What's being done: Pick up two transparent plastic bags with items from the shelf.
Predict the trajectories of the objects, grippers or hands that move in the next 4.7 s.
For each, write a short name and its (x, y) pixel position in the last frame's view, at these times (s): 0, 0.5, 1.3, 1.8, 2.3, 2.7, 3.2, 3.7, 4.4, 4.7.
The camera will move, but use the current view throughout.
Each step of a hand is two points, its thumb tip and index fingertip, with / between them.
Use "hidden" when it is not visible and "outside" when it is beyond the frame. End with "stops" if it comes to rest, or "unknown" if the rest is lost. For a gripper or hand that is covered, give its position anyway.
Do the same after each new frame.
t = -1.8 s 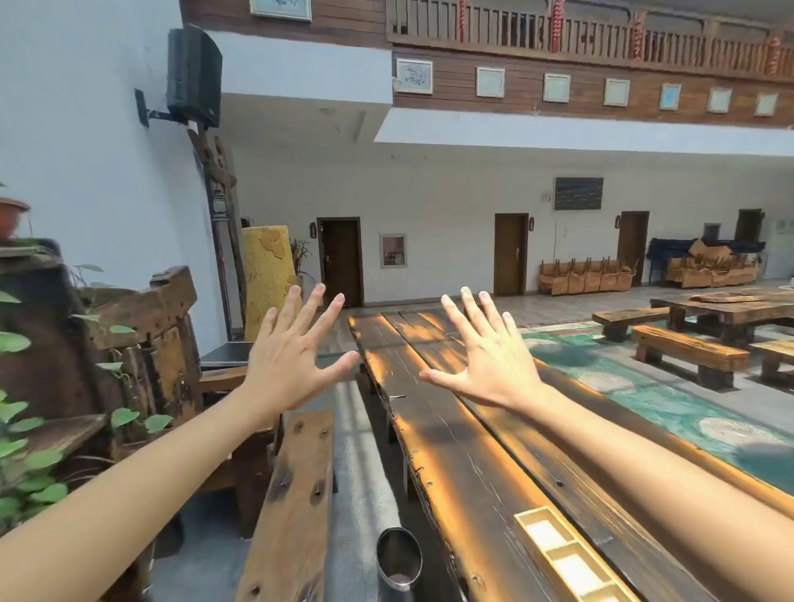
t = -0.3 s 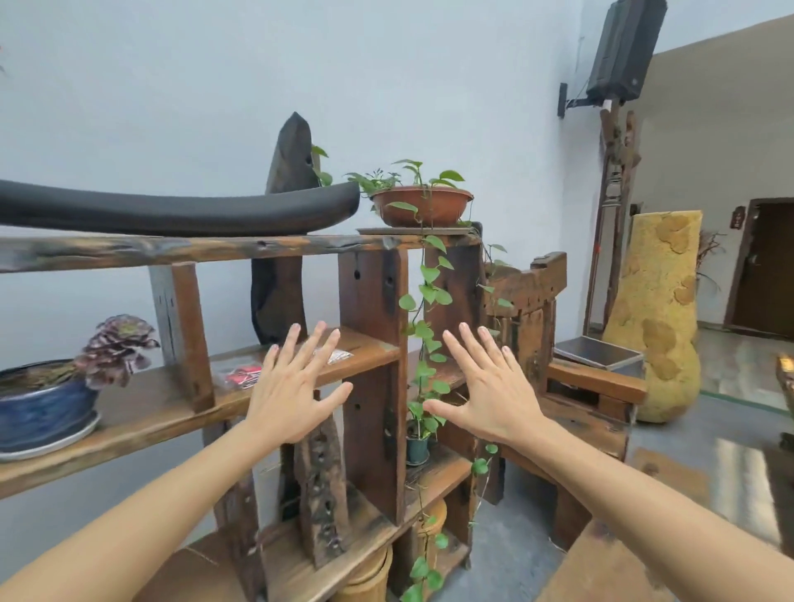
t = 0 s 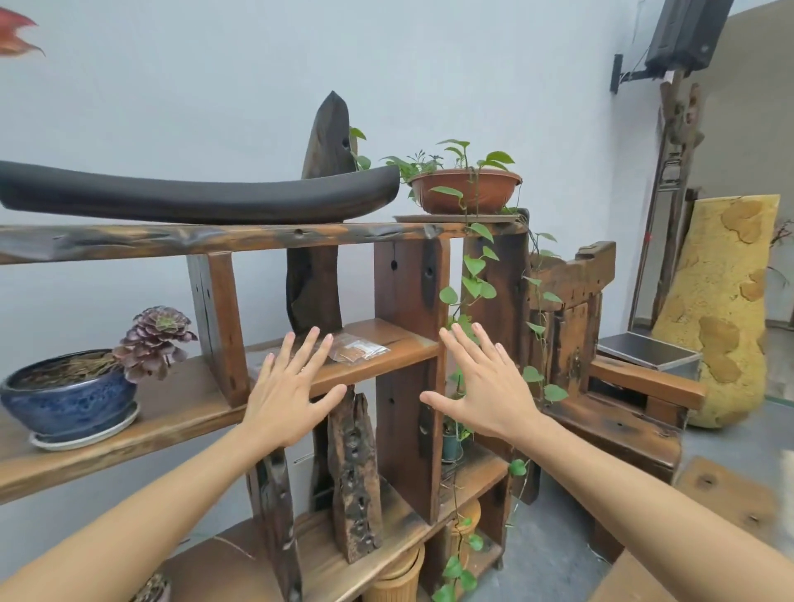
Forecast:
clear zip bag for red packets: (280, 363) (280, 363) (280, 363) (280, 363) (280, 363) (279, 359) (301, 331) (329, 319) (395, 343) (424, 368)
clear zip bag of brown and white packets: (354, 348) (354, 348) (354, 348) (354, 348) (354, 348) (354, 343) (363, 322) (387, 309) (463, 332) (493, 360)
bunch of red packets: (286, 368) (286, 368) (286, 368) (286, 368) (286, 368) (285, 367) (306, 344) (337, 334) (405, 361) (435, 387)
left hand: (343, 382)/(330, 333) (316, 369)/(310, 327) (283, 317)/(284, 322) (267, 345)/(266, 344) (263, 354)/(261, 353) (270, 343)/(272, 343) (285, 308)/(289, 312) (310, 290)/(309, 294) (372, 316)/(370, 320) (409, 337)/(411, 339)
right hand: (422, 387)/(442, 325) (378, 354)/(376, 313) (365, 316)/(348, 320) (333, 337)/(322, 331) (325, 348)/(316, 342) (324, 344)/(324, 340) (342, 306)/(341, 306) (366, 290)/(365, 289) (445, 306)/(444, 306) (481, 323)/(478, 323)

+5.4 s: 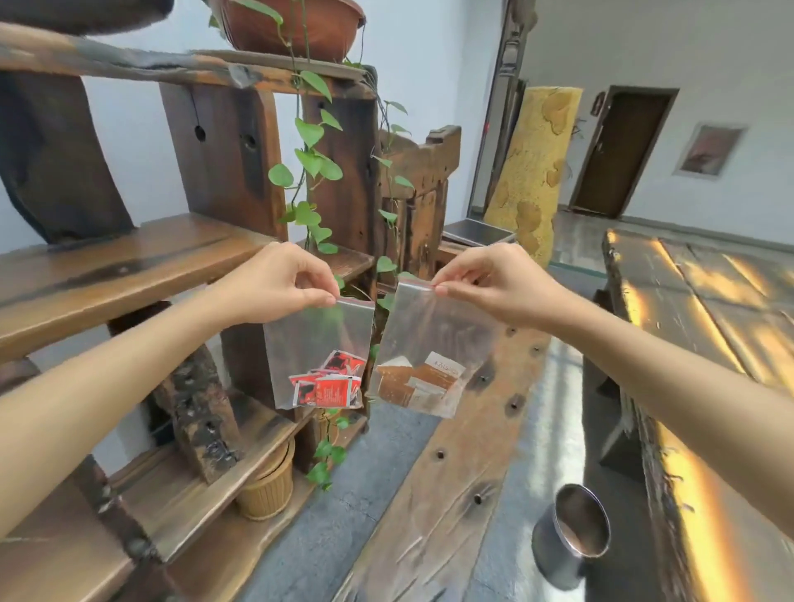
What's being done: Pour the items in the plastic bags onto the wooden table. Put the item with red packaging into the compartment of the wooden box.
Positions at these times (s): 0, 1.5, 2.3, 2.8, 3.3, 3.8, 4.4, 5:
clear zip bag for red packets: (320, 354) outside outside outside outside outside outside outside
clear zip bag of brown and white packets: (432, 349) outside outside outside outside outside outside outside
bunch of red packets: (329, 382) outside outside outside outside outside outside outside
left hand: (337, 300)/(339, 301) outside outside outside outside outside outside outside
right hand: (437, 291)/(434, 288) outside outside unknown

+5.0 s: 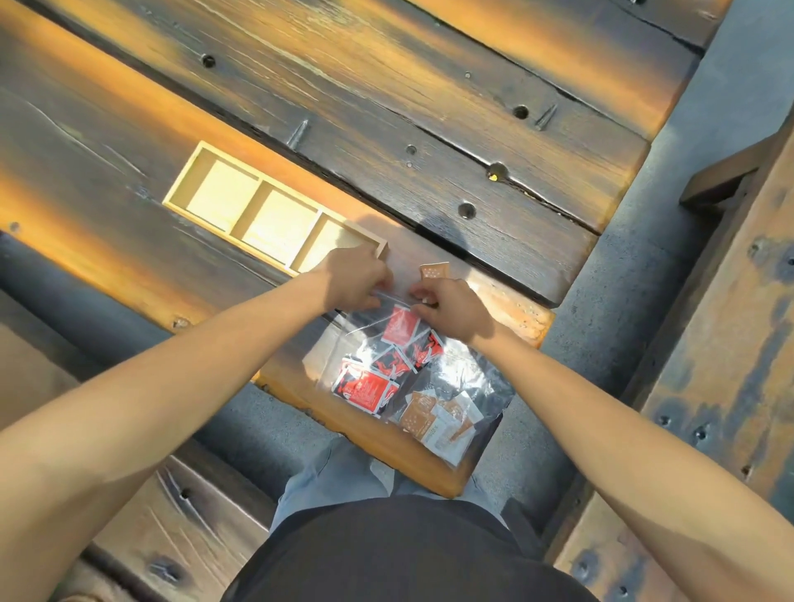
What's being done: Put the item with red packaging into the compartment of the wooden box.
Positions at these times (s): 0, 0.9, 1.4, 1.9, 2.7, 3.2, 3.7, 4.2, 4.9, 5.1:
clear zip bag for red packets: (372, 355) (354, 379) (304, 384) (268, 434) (244, 459) (245, 450) (265, 422) (303, 404) (297, 388) (289, 393)
bunch of red packets: (371, 381) (351, 400) (325, 410) hidden hidden (260, 481) (290, 455) (318, 429) (308, 416) (295, 415)
left hand: (379, 300)/(377, 293) (336, 333)/(342, 335) (272, 359)/(272, 332) (269, 432)/(274, 431) (252, 460)/(251, 456) (250, 454)/(260, 452) (278, 415)/(286, 414) (309, 391)/(318, 396) (298, 391)/(294, 397) (280, 391)/(269, 401)
right hand: (415, 306)/(410, 296) (373, 354)/(373, 351) (312, 389)/(318, 389) (278, 433)/(281, 437) (241, 481)/(248, 464) (249, 457)/(256, 442) (282, 424)/(272, 430) (318, 389)/(314, 394) (313, 386)/(313, 364) (306, 380)/(311, 370)

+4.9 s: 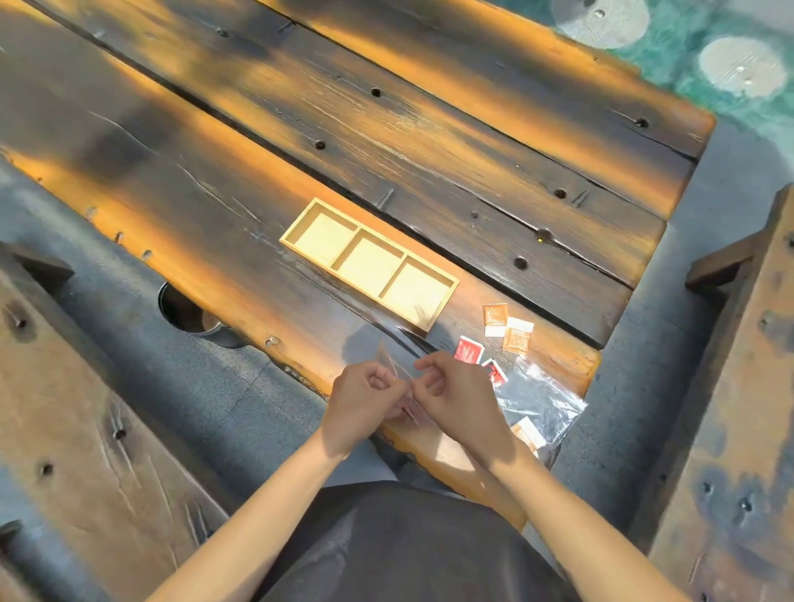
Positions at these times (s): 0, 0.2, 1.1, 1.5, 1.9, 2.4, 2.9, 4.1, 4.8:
clear zip bag for red packets: (402, 384) (399, 385) (378, 367) (385, 366) (392, 365) (401, 368) (403, 367) (401, 313) (403, 301)
bunch of red packets: (411, 410) (405, 406) (381, 370) (384, 370) (391, 371) (398, 374) (391, 381) (402, 342) (413, 301)
left hand: (404, 386)/(397, 393) (391, 383)/(380, 392) (346, 359)/(344, 359) (357, 358)/(360, 353) (350, 365)/(372, 327) (376, 375)/(388, 357) (366, 378)/(377, 364) (384, 340)/(387, 336) (386, 333)/(389, 327)
right hand: (419, 381)/(416, 364) (418, 372)/(416, 368) (434, 361)/(422, 356) (430, 360)/(420, 359) (430, 362)/(416, 369) (451, 372)/(427, 365) (378, 408)/(387, 396) (403, 342)/(394, 345) (399, 337)/(392, 333)

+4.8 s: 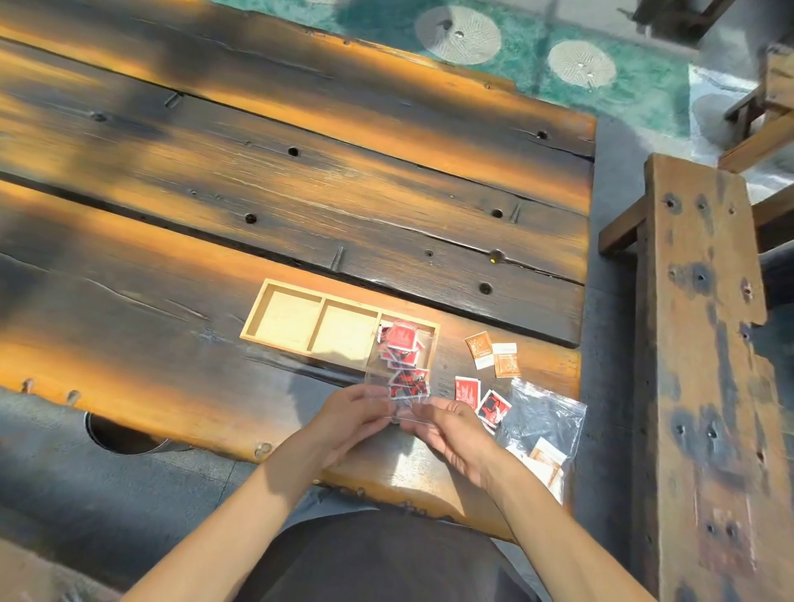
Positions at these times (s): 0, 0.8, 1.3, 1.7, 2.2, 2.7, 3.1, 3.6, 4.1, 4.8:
clear zip bag for red packets: (401, 370) (407, 367) (414, 379) (413, 373) (416, 382) (429, 367) (440, 406) (436, 413) (342, 407) (176, 338)
bunch of red packets: (402, 360) (402, 341) stops
left hand: (395, 409)/(392, 398) (394, 367)/(400, 366) (395, 361)/(401, 371) (388, 366)/(397, 370) (395, 351)/(397, 355) (417, 380)/(406, 362) (458, 453)/(441, 413) (403, 460)/(400, 455) (304, 429)/(309, 422) (114, 376)/(112, 370)
right hand: (411, 410)/(400, 407) (421, 380)/(411, 364) (429, 385)/(422, 370) (432, 387)/(424, 365) (435, 425)/(426, 401) (445, 432)/(442, 417) (464, 410)/(453, 416) (471, 381)/(461, 382) (368, 382)/(364, 369) (203, 321)/(208, 329)

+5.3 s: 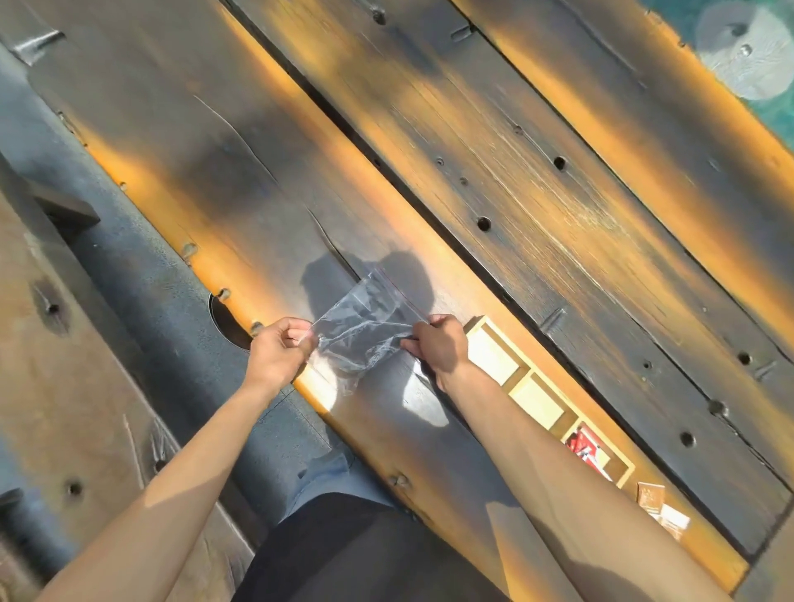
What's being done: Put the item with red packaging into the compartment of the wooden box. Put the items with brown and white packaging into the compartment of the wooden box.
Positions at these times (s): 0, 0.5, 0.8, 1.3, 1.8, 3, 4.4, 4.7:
left hand: (317, 338)/(313, 334) (323, 344)/(311, 322) (352, 361)/(344, 331) (497, 455)/(496, 413) (625, 594)/(635, 554) outside outside outside
right hand: (420, 331)/(426, 323) (441, 331)/(448, 323) (481, 358)/(483, 344) (606, 469)/(592, 457) outside outside outside outside

